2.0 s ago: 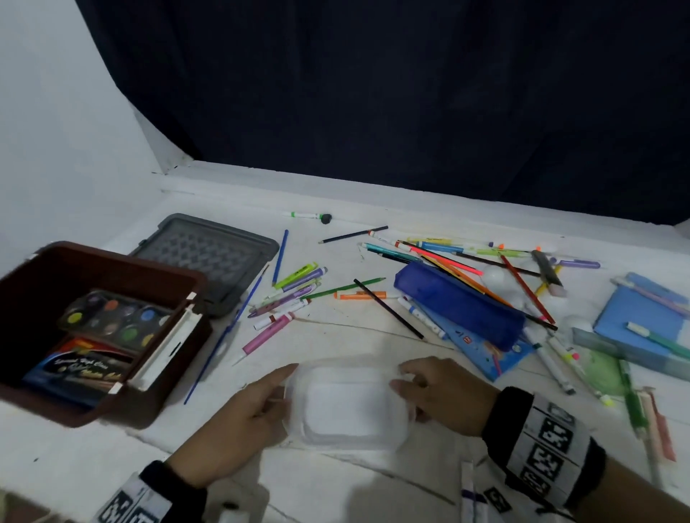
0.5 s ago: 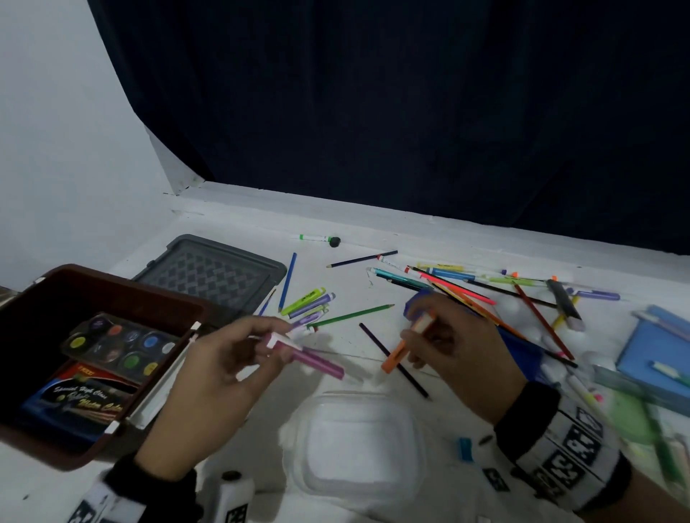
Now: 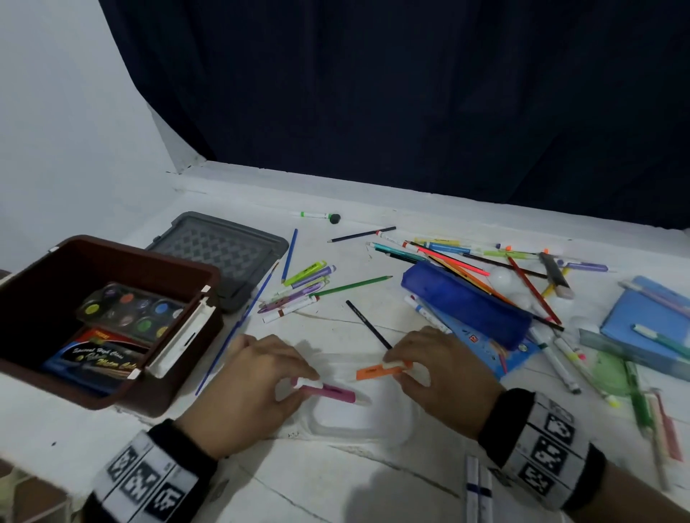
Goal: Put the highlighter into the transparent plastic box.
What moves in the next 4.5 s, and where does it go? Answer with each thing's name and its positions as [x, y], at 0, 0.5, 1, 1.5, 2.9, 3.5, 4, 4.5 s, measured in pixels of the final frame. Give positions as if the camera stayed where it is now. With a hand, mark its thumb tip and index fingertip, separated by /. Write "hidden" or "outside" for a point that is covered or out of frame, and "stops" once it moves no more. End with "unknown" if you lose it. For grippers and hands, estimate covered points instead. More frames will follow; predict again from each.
pink highlighter: [332, 393] [352, 397] stops
orange highlighter: [379, 371] [356, 386] stops
neon yellow-green highlighter: [304, 273] [304, 273] [304, 273] [304, 273] [317, 249] [305, 401] [317, 413] [347, 416]
purple highlighter: [312, 277] [312, 277] [312, 277] [312, 277] [387, 308] [379, 406] [365, 400] [353, 402]
left hand: [312, 397]/[319, 386] [331, 394]/[333, 385] [344, 377]/[333, 359] [309, 276]/[304, 256] [321, 256]/[325, 221] [297, 376]/[303, 384] [304, 413]/[324, 407] [324, 420]/[334, 408]
right hand: [391, 377]/[382, 368] [372, 382]/[364, 375] [365, 360]/[362, 359] [343, 271]/[336, 268] [416, 305]/[409, 300] [399, 403]/[393, 395] [384, 400]/[378, 389] [369, 397]/[359, 393]

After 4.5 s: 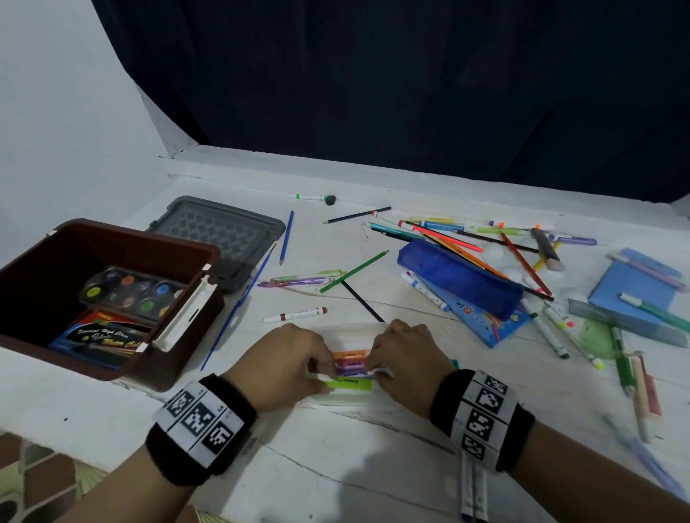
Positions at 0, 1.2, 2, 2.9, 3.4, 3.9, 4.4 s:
blue mesh pen bag: [460, 278] [460, 278] [428, 289] [421, 315] stops
white marker with light blue ends: [425, 291] [425, 291] hidden hidden [397, 284] [438, 220] [517, 363]
white marker with red ends: hidden hidden hidden hidden hidden [474, 224] [555, 385]
left hand: [326, 388]/[335, 376] [325, 344]/[330, 336] [332, 290]/[331, 311] [388, 257]/[391, 258] [391, 288]/[399, 283] [417, 211]/[420, 205] [501, 328]/[512, 313]
right hand: [369, 365]/[359, 363] [419, 298]/[411, 291] [448, 303]/[433, 297] [438, 260]/[426, 257] [442, 267]/[425, 254] [499, 232]/[497, 228] [554, 376]/[566, 336]

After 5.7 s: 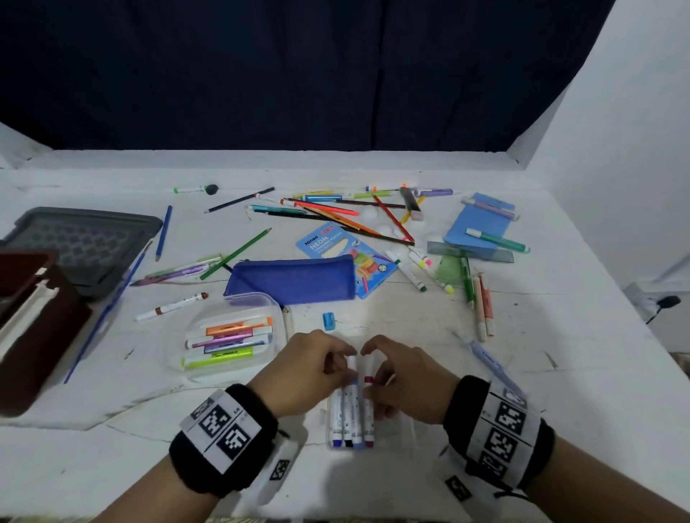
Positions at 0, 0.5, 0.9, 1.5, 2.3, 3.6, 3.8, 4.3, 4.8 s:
pale lavender highlighter: [491, 364] [491, 364] [491, 364] [491, 364] [545, 335] [502, 287] [419, 288] [239, 300] [203, 319]
coral red highlighter: [486, 302] [486, 302] [486, 302] [486, 302] [486, 302] [434, 263] [319, 282] [123, 338] [95, 338]
left hand: [358, 370]/[361, 350] [368, 415]/[367, 365] [365, 414]/[363, 353] [367, 413]/[364, 361] [489, 300]/[487, 295] [439, 231]/[425, 221] [313, 245]/[306, 240] [102, 294]/[105, 300] [79, 307]/[103, 314]
right hand: [365, 386]/[362, 356] [354, 417]/[362, 380] [357, 418]/[363, 365] [371, 371]/[378, 348] [556, 341]/[565, 342] [488, 268]/[485, 275] [410, 268]/[408, 276] [260, 305]/[244, 287] [233, 314]/[221, 311]

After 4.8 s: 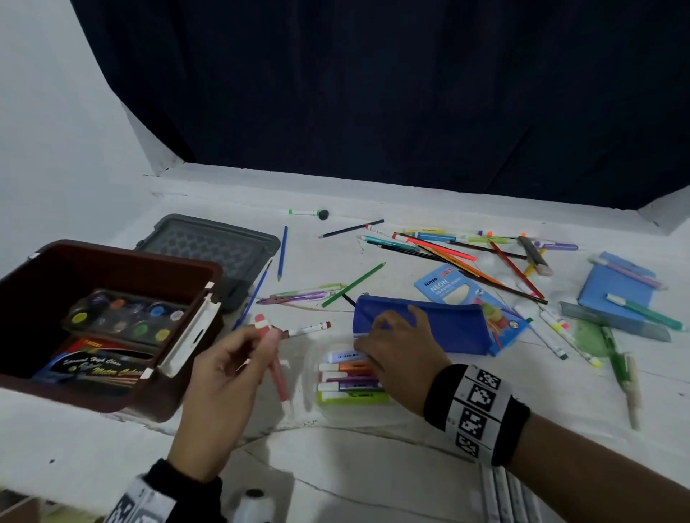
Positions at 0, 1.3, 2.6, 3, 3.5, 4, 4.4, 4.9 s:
pale lavender highlighter: [347, 356] [366, 354] stops
coral red highlighter: [276, 369] [386, 372] [382, 365] stops
pale peach highlighter: [633, 390] [633, 390] [633, 390] [633, 390] [643, 378] [577, 338] [378, 330] [247, 382]
teal highlighter: [646, 313] [646, 313] [646, 313] [646, 313] [642, 309] [613, 319] [493, 311] [366, 368]
left hand: [274, 337]/[287, 345] [375, 388]/[373, 377] [640, 382]/[613, 375] [686, 389]/[649, 380] [672, 388]/[653, 370] [581, 320]/[595, 324] [367, 331]/[369, 324] [242, 340]/[271, 357]
right hand: [375, 355]/[359, 348] [395, 350]/[385, 349] [678, 372]/[684, 363] [689, 328]/[671, 305] [673, 323]/[647, 308] [630, 316]/[607, 315] [495, 324]/[493, 326] [393, 360]/[376, 354]

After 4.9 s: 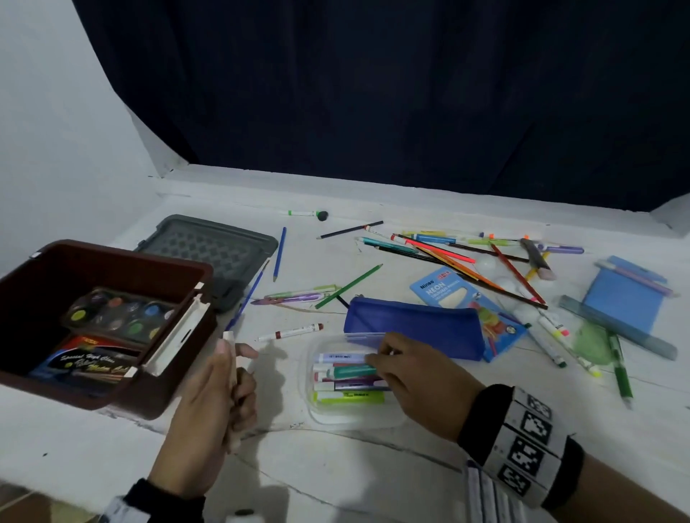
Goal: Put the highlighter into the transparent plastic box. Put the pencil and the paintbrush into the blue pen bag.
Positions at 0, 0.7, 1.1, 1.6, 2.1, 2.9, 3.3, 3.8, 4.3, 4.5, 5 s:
blue mesh pen bag: [415, 327] [415, 327] [415, 327] [415, 327] [415, 327] [415, 327] [412, 327] [406, 304] [362, 283] [355, 321] [351, 357]
pale peach highlighter: [231, 383] [311, 377] [322, 343] [360, 345] [380, 392] [366, 393] [359, 393] stops
left hand: [224, 342]/[254, 359] [302, 385]/[330, 369] [316, 350]/[311, 334] [368, 339]/[382, 346] [378, 416]/[379, 405] [389, 389]/[377, 365] [358, 311]/[366, 300] [347, 294]/[363, 256] [294, 287]/[323, 262] [289, 318]/[315, 314] [280, 368]/[321, 327]
right hand: [378, 364]/[363, 358] [360, 373]/[348, 360] [386, 368]/[381, 346] [382, 377]/[379, 359] [382, 374]/[380, 354] [396, 350]/[394, 335] [457, 321]/[468, 299] [464, 312]/[456, 283] [448, 291]/[432, 293] [426, 337]/[428, 336] [422, 363]/[405, 340]

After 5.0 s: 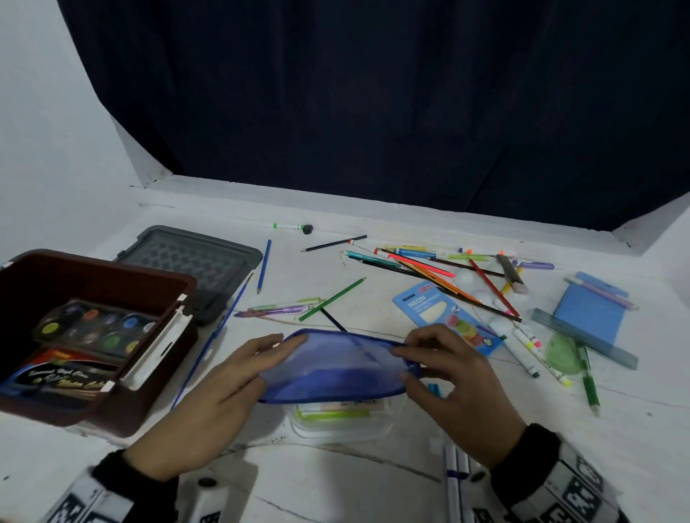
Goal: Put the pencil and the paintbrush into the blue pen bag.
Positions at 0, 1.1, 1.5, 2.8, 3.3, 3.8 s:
blue mesh pen bag: [334, 368] [362, 329] [417, 342] [583, 391] [599, 387] [547, 341]
small blue sharpener: [433, 390] [448, 357] [446, 354] [588, 400] [573, 372] [558, 345]
green pen: [588, 377] [588, 377] [588, 377] [609, 372] [588, 411] [548, 355]
left hand: [264, 380]/[306, 338] [331, 363]/[331, 314] [397, 380]/[396, 323] [574, 422]/[568, 368] [593, 428]/[593, 382] [533, 387]/[539, 341]
right hand: [404, 373]/[388, 351] [434, 356]/[431, 349] [449, 351]/[442, 344] [651, 388]/[631, 377] [618, 395]/[600, 396] [604, 353]/[600, 339]

